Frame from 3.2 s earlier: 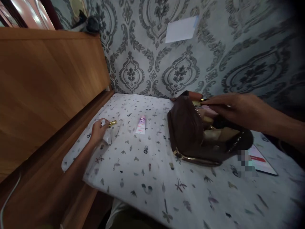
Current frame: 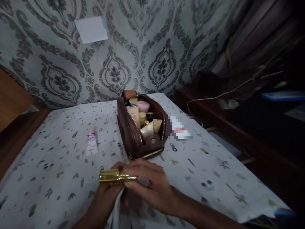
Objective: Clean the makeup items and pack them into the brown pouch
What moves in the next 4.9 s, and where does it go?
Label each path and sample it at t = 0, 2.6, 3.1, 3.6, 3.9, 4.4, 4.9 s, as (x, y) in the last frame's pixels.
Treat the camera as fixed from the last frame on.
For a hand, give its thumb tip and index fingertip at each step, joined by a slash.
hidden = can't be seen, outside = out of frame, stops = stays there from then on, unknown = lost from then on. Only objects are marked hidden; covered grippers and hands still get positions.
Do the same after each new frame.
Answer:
gold cosmetic tube: (117, 177) (150, 131) (145, 133) (143, 134) stops
white cleaning wipe: (116, 210) hidden hidden hidden (150, 167) (145, 171) (84, 159)
right hand: (127, 183)/(121, 174) (153, 131)/(149, 128) (145, 132)/(144, 135) (149, 133)/(141, 130) (149, 134)/(142, 132) (166, 133)/(165, 138) (149, 177)/(142, 178)

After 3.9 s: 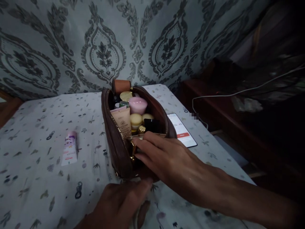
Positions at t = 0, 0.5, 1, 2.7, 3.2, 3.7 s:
small pink and white tube: (70, 148) (70, 148) (70, 148) (77, 223) (90, 184) (83, 196)
white cleaning wipe: (136, 218) (128, 222) (53, 175) outside outside outside
left hand: (142, 200)/(150, 173) (131, 206)/(140, 177) (42, 146)/(50, 137) outside outside/(91, 189) (41, 202)/(66, 202)
right hand: (141, 152)/(131, 148) (168, 171)/(165, 179) outside/(123, 226) outside outside outside/(75, 222)

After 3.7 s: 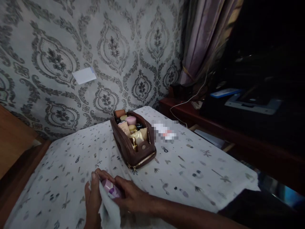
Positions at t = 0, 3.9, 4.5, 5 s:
small pink and white tube: (111, 189) (124, 115) (131, 110) hidden
white cleaning wipe: (109, 209) (120, 142) (126, 137) hidden
left hand: (97, 170)/(104, 180) (126, 116)/(121, 123) (132, 113)/(125, 119) unknown
right hand: (110, 205)/(111, 192) (151, 133)/(148, 136) (158, 131)/(154, 131) (161, 133)/(157, 133)

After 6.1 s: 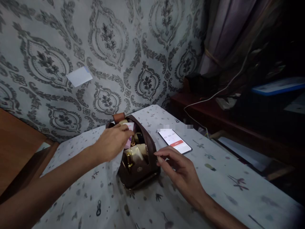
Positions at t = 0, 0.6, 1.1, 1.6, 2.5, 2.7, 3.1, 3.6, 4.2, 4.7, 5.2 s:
left hand: (124, 138)/(132, 137) (127, 123)/(129, 124) (123, 124)/(121, 126) (124, 126)/(128, 126) (122, 127)/(122, 130) (122, 126)/(122, 129) (119, 125)/(119, 128) (120, 130)/(122, 133) (119, 131)/(118, 132) (119, 129)/(121, 129) (122, 126)/(124, 127)
right hand: (158, 156)/(153, 156) (137, 153)/(132, 147) (129, 147)/(125, 141) (125, 152)/(127, 142) (132, 145)/(126, 141) (132, 145)/(126, 141) (131, 145)/(126, 141) (130, 144)/(128, 142) (132, 146)/(123, 146) (130, 143)/(125, 140) (129, 142)/(130, 142)

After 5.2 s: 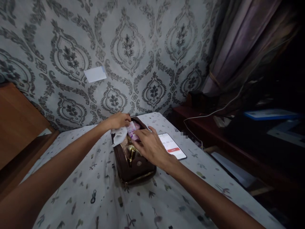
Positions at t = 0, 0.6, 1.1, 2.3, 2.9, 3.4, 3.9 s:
white cleaning wipe: (119, 135) (118, 133) (105, 139) hidden hidden hidden hidden
left hand: (128, 124)/(129, 126) (126, 117)/(125, 121) (103, 117)/(104, 122) (96, 145)/(97, 141) unknown
right hand: (134, 139)/(134, 139) (134, 139)/(133, 134) (148, 135)/(147, 126) (147, 130)/(143, 125) (133, 118)/(128, 121) (130, 124)/(133, 115) (133, 126)/(132, 116)

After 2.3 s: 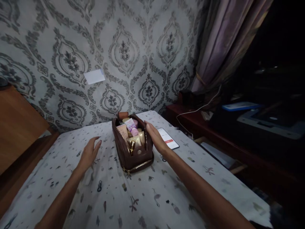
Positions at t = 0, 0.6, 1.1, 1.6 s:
right hand: (145, 124)/(141, 121) (133, 114)/(128, 117) (130, 120)/(131, 113) (132, 122)/(131, 114)

